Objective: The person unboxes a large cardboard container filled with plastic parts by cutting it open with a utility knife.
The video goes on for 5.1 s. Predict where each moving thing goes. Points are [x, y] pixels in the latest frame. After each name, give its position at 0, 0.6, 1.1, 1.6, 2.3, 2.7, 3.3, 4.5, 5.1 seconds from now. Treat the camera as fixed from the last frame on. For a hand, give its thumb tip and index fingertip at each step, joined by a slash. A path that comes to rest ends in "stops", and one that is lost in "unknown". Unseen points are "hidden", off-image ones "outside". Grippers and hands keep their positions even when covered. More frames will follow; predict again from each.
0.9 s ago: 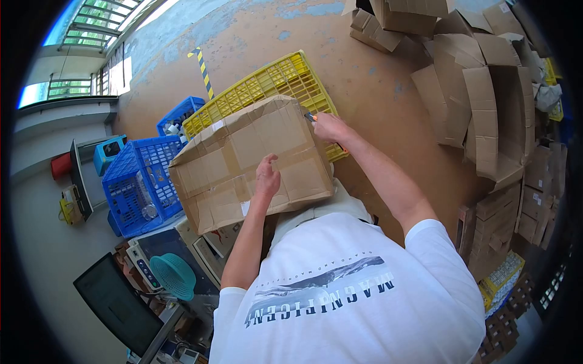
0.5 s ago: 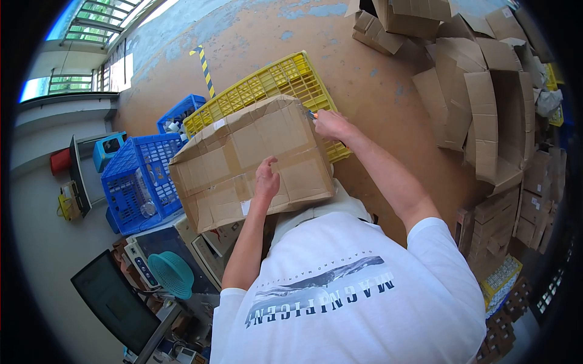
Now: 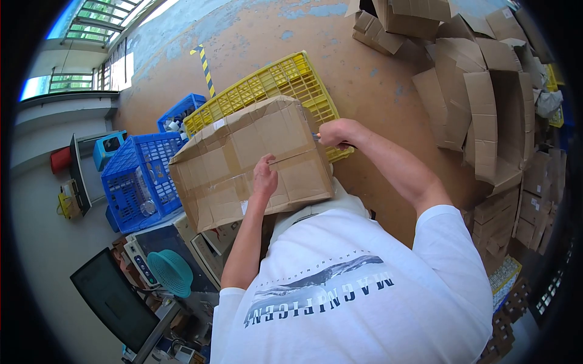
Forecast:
large cardboard box of white plastic parts: [251, 164] [261, 157] [262, 157] [261, 155] [228, 184] [234, 178] [227, 182] [226, 190] [231, 209]
orange and black utility knife: [332, 140] [345, 160] [344, 181] [346, 184] [339, 188] [328, 187] [311, 176] [325, 221] [314, 242]
left hand: [270, 173]/[274, 156] [304, 162]/[301, 162] [310, 161]/[307, 162] [312, 164]/[309, 164] [281, 165]/[279, 166] [235, 232]/[238, 231] [210, 242]/[213, 241] [201, 213]/[200, 214] [230, 268]/[228, 268]
right hand: [327, 141]/[334, 145] [331, 159]/[337, 162] [338, 182]/[342, 184] [338, 187]/[344, 187] [323, 193]/[336, 188] [316, 181]/[325, 181] [304, 169]/[314, 158] [312, 216]/[317, 217] [333, 253]/[324, 244]

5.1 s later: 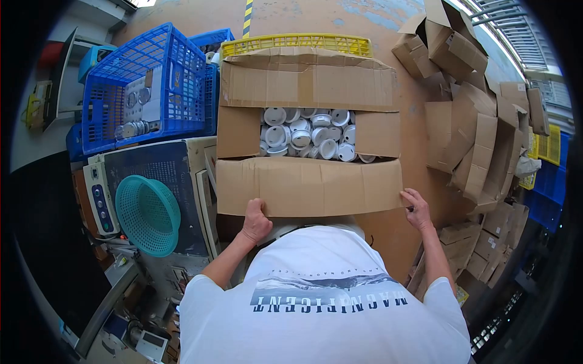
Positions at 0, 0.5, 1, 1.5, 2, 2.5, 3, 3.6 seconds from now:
large cardboard box of white plastic parts: [308, 133] [308, 124] [311, 113] [308, 104] [301, 100] [286, 96] [300, 87] [326, 76]
orange and black utility knife: [406, 185] [390, 202] [375, 126] [380, 131] [306, 120] [230, 116] [266, 122] [407, 66]
left hand: [267, 215]/[264, 214] [260, 190]/[257, 186] [250, 115]/[246, 113] [245, 80]/[248, 71] [263, 82]/[259, 81] [261, 80]/[262, 77] [257, 31]/[272, 24] [248, 27]/[249, 26]
right hand: [410, 204]/[407, 192] [381, 192]/[382, 186] [385, 103]/[383, 105] [385, 101]/[386, 107] [247, 110]/[247, 114] [216, 100]/[220, 107] [250, 115]/[255, 115] [405, 46]/[407, 56]

